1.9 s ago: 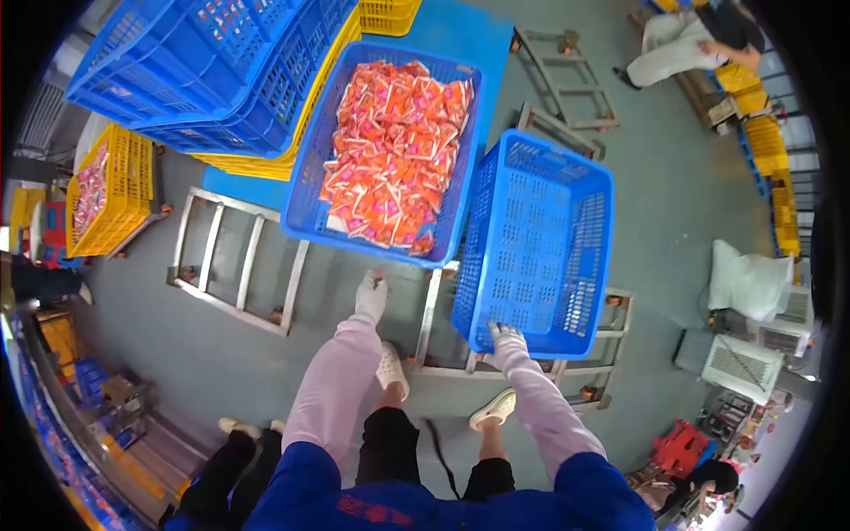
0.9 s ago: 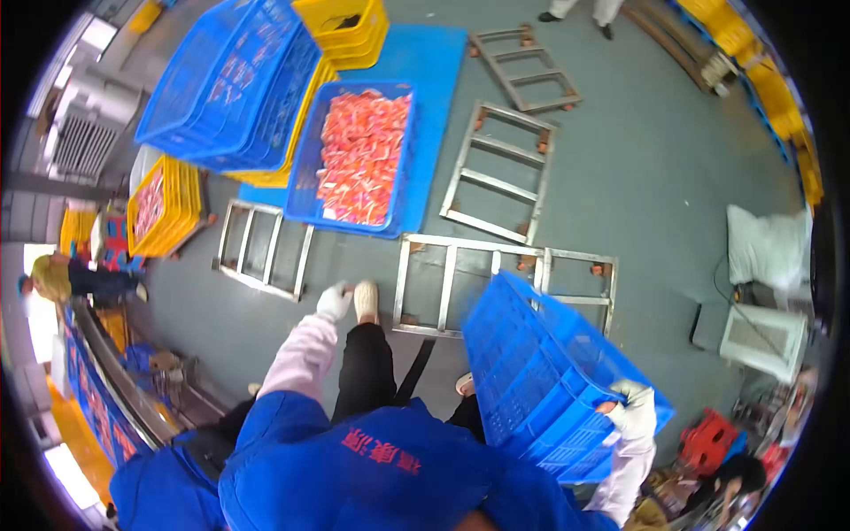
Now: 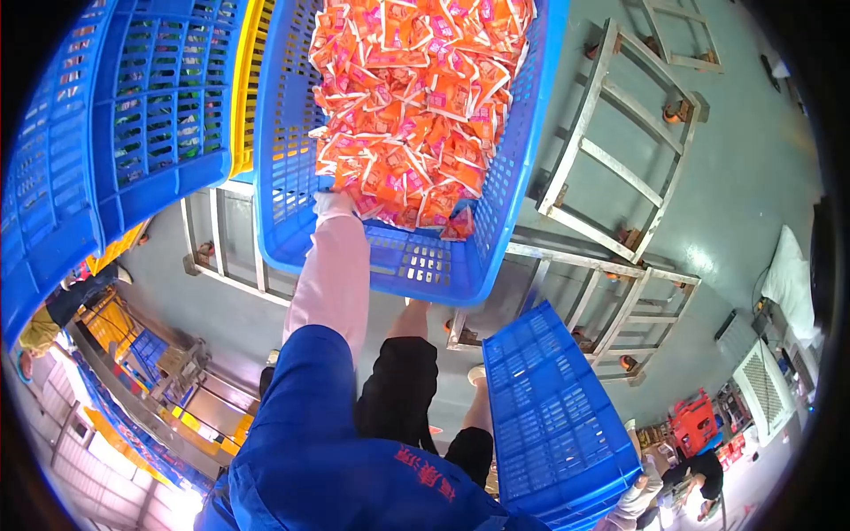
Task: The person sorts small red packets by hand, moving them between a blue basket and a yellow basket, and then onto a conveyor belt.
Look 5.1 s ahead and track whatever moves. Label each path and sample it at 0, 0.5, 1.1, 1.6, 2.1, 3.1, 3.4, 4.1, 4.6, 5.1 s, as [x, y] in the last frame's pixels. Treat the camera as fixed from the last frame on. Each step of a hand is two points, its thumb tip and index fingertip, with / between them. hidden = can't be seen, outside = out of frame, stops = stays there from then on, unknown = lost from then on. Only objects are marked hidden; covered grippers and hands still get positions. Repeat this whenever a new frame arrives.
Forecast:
empty blue plastic basket: [595, 477] [566, 426] [595, 495] outside outside hidden hidden hidden hidden hidden
left hand: [338, 191]/[324, 197] [358, 196]/[353, 204] [380, 190]/[355, 179] [427, 472]/[423, 464] [600, 430]/[593, 430] unknown

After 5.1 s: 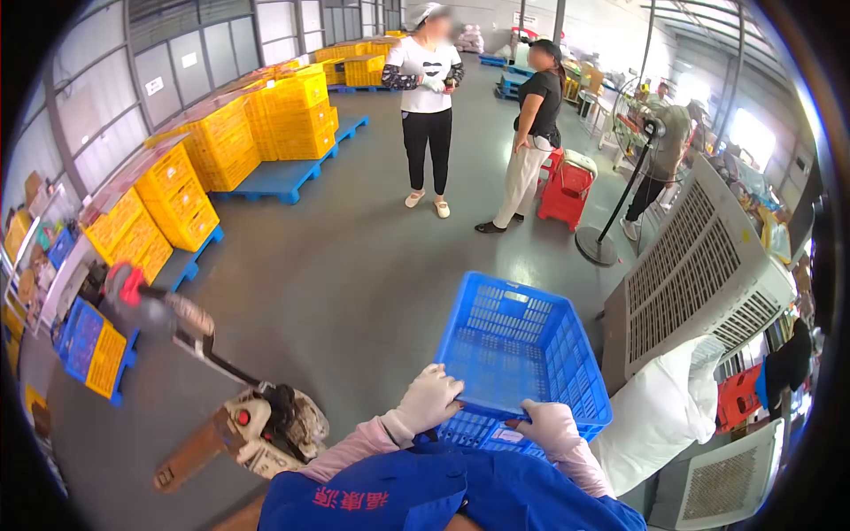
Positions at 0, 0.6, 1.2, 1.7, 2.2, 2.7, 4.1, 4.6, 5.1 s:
empty blue plastic basket: [513, 361] [437, 189] [405, 135] [407, 120] [398, 148] [371, 135] [430, 131] [413, 117] [402, 94]
left hand: [461, 404]/[456, 393] [408, 217]/[402, 212] [378, 154]/[375, 150] [380, 140]/[377, 137] [372, 159]/[365, 158] [349, 155]/[345, 153] [411, 138]/[407, 138] [400, 126]/[397, 125] [394, 101]/[390, 100]
right hand: [510, 424]/[529, 415] [441, 217]/[454, 216] [402, 155]/[413, 156] [405, 137]/[413, 136] [394, 157]/[400, 159] [375, 151]/[381, 150] [426, 137]/[437, 139] [415, 124]/[423, 125] [401, 100]/[407, 99]

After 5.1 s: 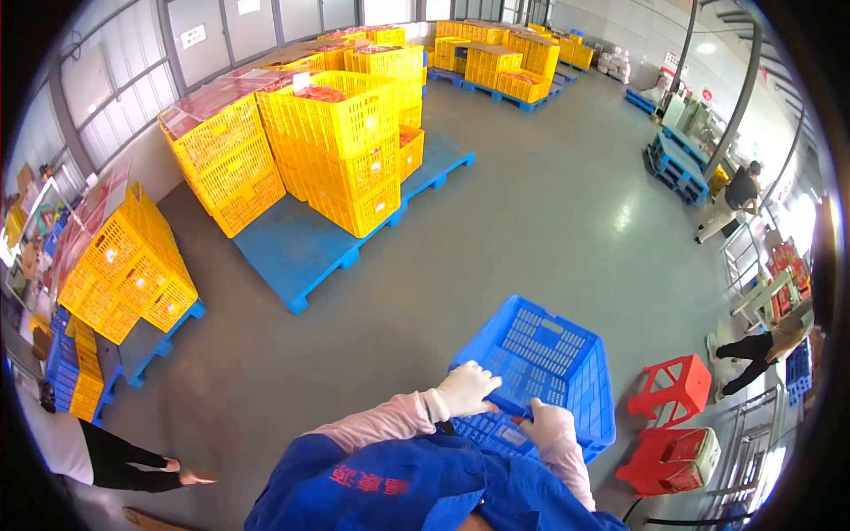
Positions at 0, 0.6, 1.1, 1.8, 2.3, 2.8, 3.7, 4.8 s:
empty blue plastic basket: [535, 381] [420, 303] outside hidden hidden hidden hidden hidden
left hand: [494, 408]/[490, 383] [453, 336]/[436, 324] outside unknown
right hand: [515, 419]/[535, 413] [470, 318]/[459, 307] outside unknown

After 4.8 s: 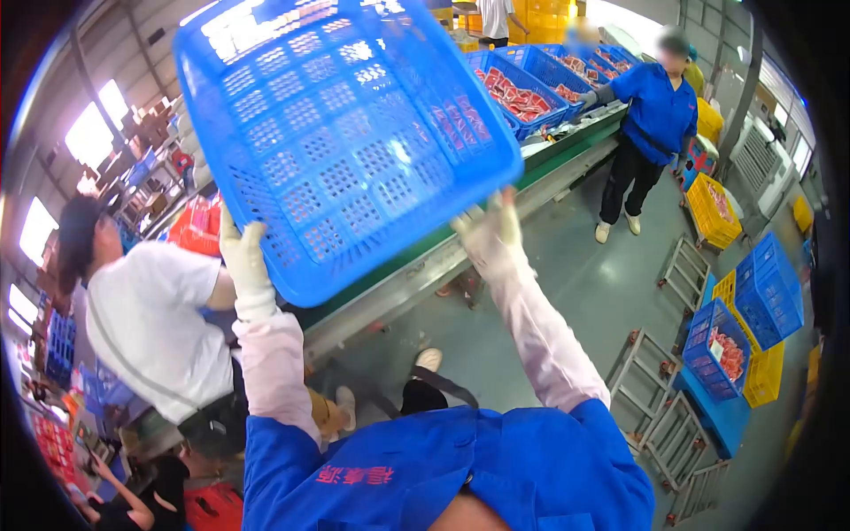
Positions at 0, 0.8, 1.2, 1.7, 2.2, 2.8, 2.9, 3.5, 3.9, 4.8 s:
empty blue plastic basket: [343, 139] [351, 145] [351, 150] [361, 137] [362, 128] [381, 127] [379, 126] [388, 141] [388, 141] hidden
left hand: [259, 224]/[243, 189] [307, 166]/[302, 156] [309, 167]/[300, 156] [380, 187]/[370, 186] [382, 183]/[374, 180] [382, 141]/[373, 138] [381, 152]/[371, 149] [380, 180]/[371, 174] [494, 218]/[490, 207] [620, 297]/[618, 296]
right hand: [511, 181]/[479, 171] [538, 353]/[528, 358] [546, 394]/[541, 402] [541, 345]/[539, 352] [532, 343]/[529, 347] [530, 368]/[527, 369] [532, 365]/[528, 367] [543, 354]/[543, 358] [567, 418]/[562, 424] [557, 418]/[559, 425]

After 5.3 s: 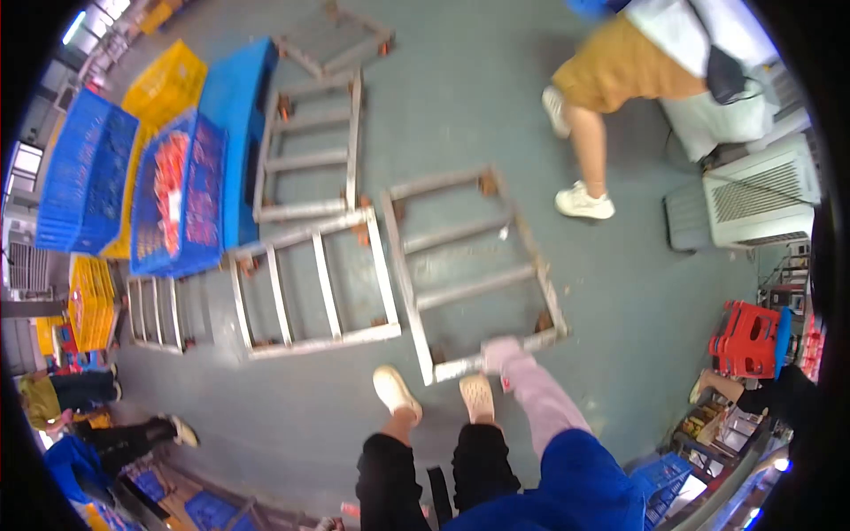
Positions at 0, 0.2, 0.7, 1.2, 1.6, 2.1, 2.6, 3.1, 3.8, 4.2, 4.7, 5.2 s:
metal frame dolly with orange wheels: [469, 268] [493, 272] [586, 286] [690, 206] [707, 88] [673, 9] outside outside outside outside [708, 5] [724, 19]

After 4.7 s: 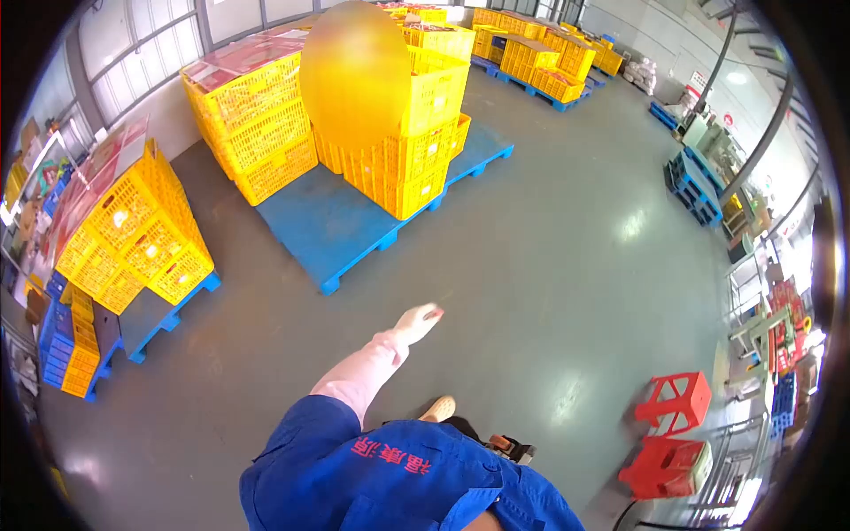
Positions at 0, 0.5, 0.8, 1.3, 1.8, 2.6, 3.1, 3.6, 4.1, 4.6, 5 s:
metal frame dolly with orange wheels: [510, 451] [587, 305] [607, 239] [617, 183] [612, 141] [563, 98] [530, 83] [507, 72] [500, 60] stops
left hand: [436, 320]/[435, 316] [397, 296]/[391, 298] [550, 158]/[546, 161] [524, 165]/[517, 166] [579, 102]/[578, 105] [519, 96]/[517, 97] [492, 73]/[490, 75] [485, 72]/[484, 73] [479, 54]/[479, 56] stops
right hand: [495, 443]/[500, 441] [572, 280]/[575, 284] [592, 222]/[594, 227] [606, 171]/[607, 176] [600, 135]/[601, 139] [570, 98]/[572, 100] [539, 84]/[541, 86] [519, 73]/[520, 74] [508, 58]/[508, 59] [499, 59]/[499, 60] [499, 59]/[500, 60]

